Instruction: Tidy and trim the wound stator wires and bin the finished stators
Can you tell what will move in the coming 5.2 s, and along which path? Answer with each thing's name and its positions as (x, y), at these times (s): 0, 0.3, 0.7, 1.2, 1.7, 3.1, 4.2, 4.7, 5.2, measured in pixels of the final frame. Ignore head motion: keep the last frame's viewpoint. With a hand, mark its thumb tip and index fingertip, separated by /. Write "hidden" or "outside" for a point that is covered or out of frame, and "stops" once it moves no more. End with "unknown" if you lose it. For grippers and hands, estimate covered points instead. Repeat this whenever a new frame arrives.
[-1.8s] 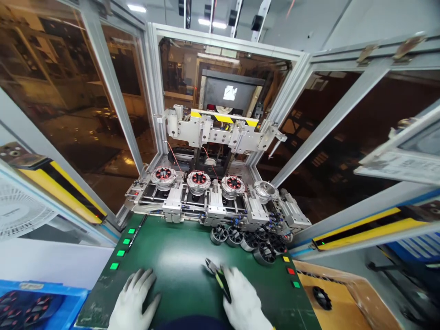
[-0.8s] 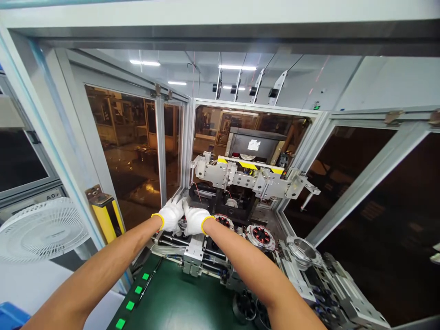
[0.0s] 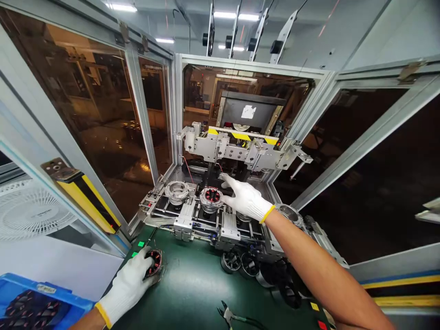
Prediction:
copper-wound stator: (212, 195) (212, 195) (210, 199) (212, 198) (182, 271) hidden (176, 268) stops
copper-wound stator: (249, 205) (249, 205) (249, 205) (249, 205) (249, 205) (214, 279) (139, 304) stops
unwound steel and black stator: (231, 261) (231, 261) (231, 261) (231, 261) (231, 261) (231, 261) (203, 290) (151, 286) (176, 178)
left hand: (150, 276)/(152, 270) (179, 237)/(181, 218) (205, 216)/(211, 195) (209, 206)/(216, 190) (179, 287)/(179, 278) (207, 291)/(214, 281) (138, 327)/(121, 298) (168, 306)/(140, 264) (128, 313)/(110, 292)
right hand: (223, 196)/(221, 176) (221, 204)/(219, 177) (217, 211)/(212, 181) (209, 216)/(208, 175) (258, 217)/(260, 191) (277, 320)/(276, 270) (209, 288)/(203, 282) (158, 284)/(152, 275) (174, 185)/(177, 179)

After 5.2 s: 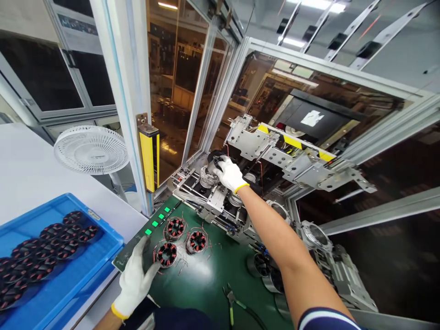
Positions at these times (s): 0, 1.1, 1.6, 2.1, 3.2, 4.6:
unwound steel and black stator: (216, 163) (210, 172) stops
unwound steel and black stator: (259, 265) (259, 265) (253, 269) (214, 279) (247, 185) (244, 185)
left hand: (156, 258)/(145, 237) (157, 258)/(147, 235) (157, 260)/(149, 236) (204, 297)/(208, 248) (153, 256)/(142, 235) (162, 256)/(147, 234)
right hand: (215, 169)/(217, 164) (233, 193)/(239, 181) (238, 278)/(254, 271) (241, 324)/(235, 291) (249, 194)/(248, 188) (241, 193)/(246, 188)

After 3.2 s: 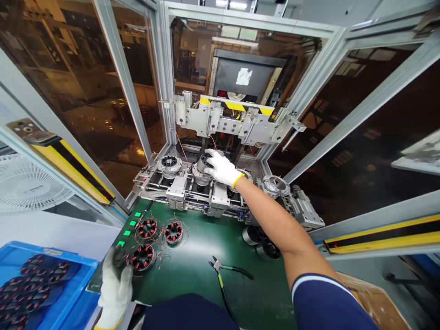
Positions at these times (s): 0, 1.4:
left hand: (127, 264)/(110, 249) (136, 260)/(115, 246)

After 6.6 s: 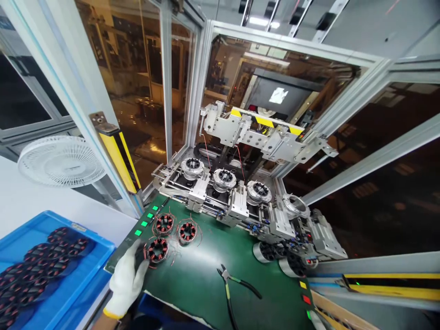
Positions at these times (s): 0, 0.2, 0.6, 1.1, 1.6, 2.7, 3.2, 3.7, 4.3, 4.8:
copper-wound stator: (157, 251) (157, 251) (157, 251) (157, 251) (154, 269) (173, 280) (177, 287) (176, 293) (179, 290) (177, 286)
left hand: (143, 258)/(138, 240) (143, 270)/(138, 248) unknown

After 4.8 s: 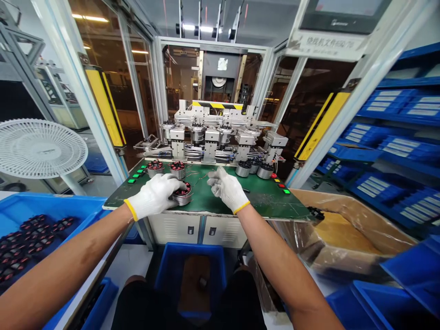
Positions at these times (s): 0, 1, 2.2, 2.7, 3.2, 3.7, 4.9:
left hand: (177, 202)/(184, 189) (176, 186)/(183, 184) (171, 190)/(161, 197) (145, 197)/(154, 194) (167, 187)/(178, 171) (187, 203)/(194, 189) (191, 197)/(189, 191)
right hand: (215, 167)/(210, 176) (217, 179)/(215, 175) (201, 192)/(196, 186) (199, 193)/(195, 190) (173, 215)/(167, 206) (202, 181)/(194, 182) (186, 201)/(191, 192)

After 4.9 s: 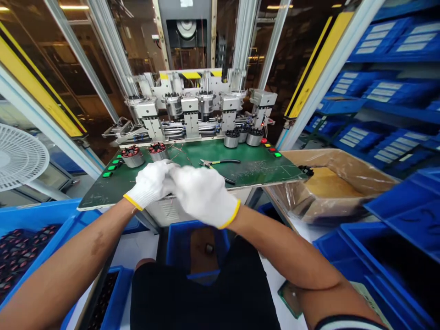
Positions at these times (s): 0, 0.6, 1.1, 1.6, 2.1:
left hand: (177, 179)/(175, 173) (163, 196)/(178, 193) (148, 209)/(162, 201) (182, 146)/(187, 146) (173, 188)/(176, 183)
right hand: (167, 185)/(173, 174) (199, 177)/(196, 177) (194, 170)/(190, 169) (186, 196)/(185, 196) (186, 200)/(182, 193)

